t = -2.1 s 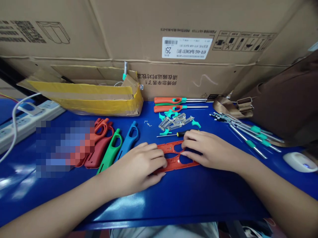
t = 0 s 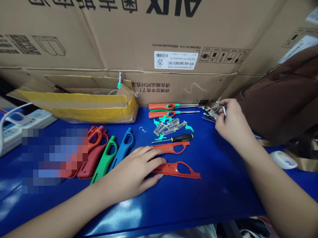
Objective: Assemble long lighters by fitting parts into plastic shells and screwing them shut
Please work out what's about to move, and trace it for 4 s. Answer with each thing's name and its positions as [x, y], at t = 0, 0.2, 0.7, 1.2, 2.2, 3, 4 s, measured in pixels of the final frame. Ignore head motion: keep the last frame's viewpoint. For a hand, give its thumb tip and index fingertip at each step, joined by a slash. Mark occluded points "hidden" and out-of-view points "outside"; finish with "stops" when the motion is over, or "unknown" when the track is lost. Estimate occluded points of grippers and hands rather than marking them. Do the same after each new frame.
metal nozzle tube with wired igniter: [224, 111] [218, 113] [210, 119] [216, 121] [212, 118] [214, 118] [216, 117]
right hand: [221, 115]/[217, 103] [216, 119]/[215, 109] [210, 120]/[209, 124] [216, 120]/[216, 123] [214, 124]/[209, 119] [213, 123]/[210, 121] [217, 116]/[216, 117]

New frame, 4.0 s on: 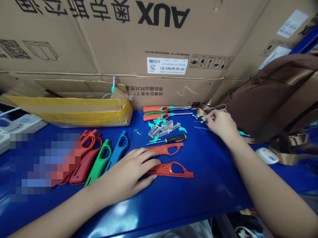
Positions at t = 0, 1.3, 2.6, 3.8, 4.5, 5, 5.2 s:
left hand: [156, 175]/[163, 166] [187, 131]/[189, 129] [198, 115]/[195, 117] [195, 122]/[194, 116] [199, 115]/[197, 111] [207, 108]/[204, 109] [209, 105]/[206, 105]
right hand: [208, 117]/[208, 118] [204, 117]/[204, 120] [201, 119]/[201, 120] [205, 119]/[205, 121] [205, 117]/[205, 119] [206, 118]/[205, 122] [205, 118]/[205, 122]

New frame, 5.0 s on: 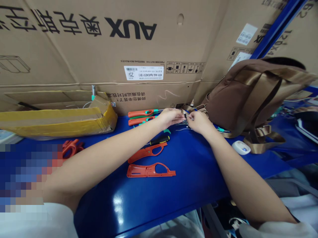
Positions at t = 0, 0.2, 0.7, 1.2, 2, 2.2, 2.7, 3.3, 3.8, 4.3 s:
orange lighter shell half: [149, 171] [149, 171] [149, 171] [149, 171] [149, 171] [147, 171] [137, 169] [132, 166] stops
metal nozzle tube with wired igniter: [188, 116] [189, 116] [193, 132] [169, 151] [157, 145] [159, 144] [159, 156] [156, 151] [156, 154] [156, 150]
left hand: [186, 110]/[185, 110] [187, 106]/[186, 107] [169, 116]/[172, 109] [148, 153]/[151, 155] [143, 170]/[149, 154] [144, 177]/[150, 154] [134, 174]/[138, 165] [131, 163]/[133, 164] [129, 158]/[133, 150] [130, 157]/[134, 152]
right hand: [188, 119]/[188, 122] [187, 119]/[188, 123] [177, 119]/[178, 121] [156, 140]/[151, 145] [156, 147]/[157, 148] [157, 148]/[155, 146] [161, 157]/[155, 158] [161, 152]/[155, 154] [161, 155]/[157, 157] [163, 150]/[157, 150]

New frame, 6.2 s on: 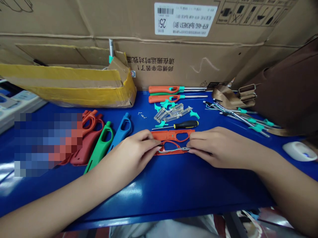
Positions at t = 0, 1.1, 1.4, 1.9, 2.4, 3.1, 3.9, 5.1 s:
metal nozzle tube with wired igniter: [187, 149] [187, 150] [187, 150] [187, 149] [186, 148] [184, 147] [181, 145] [186, 145]

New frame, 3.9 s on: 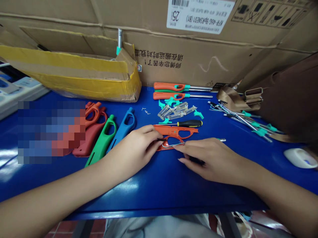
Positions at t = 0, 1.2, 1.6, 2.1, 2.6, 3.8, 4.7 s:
metal nozzle tube with wired igniter: [185, 143] [189, 144] [189, 143] [188, 144] [191, 144] [197, 146] [195, 148]
teal plastic trigger: [199, 114] [199, 114] [199, 114] [199, 114] [199, 114] [205, 120] [193, 136]
right hand: [183, 159]/[173, 151] [180, 154]/[181, 154] [192, 147]/[184, 138] [188, 141]/[195, 145] [188, 136]/[199, 140] [209, 124]/[199, 121] [192, 129]/[196, 130]

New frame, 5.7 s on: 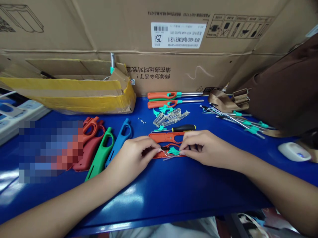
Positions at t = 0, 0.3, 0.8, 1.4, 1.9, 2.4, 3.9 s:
metal nozzle tube with wired igniter: [186, 153] [186, 153] [184, 153] [182, 153] [180, 153] stops
left hand: [159, 149]/[160, 152] [160, 149]/[161, 152] [160, 150]/[161, 153] [159, 148]/[160, 152] [159, 149]/[163, 150] [160, 152]/[163, 150] [160, 156]/[164, 150]

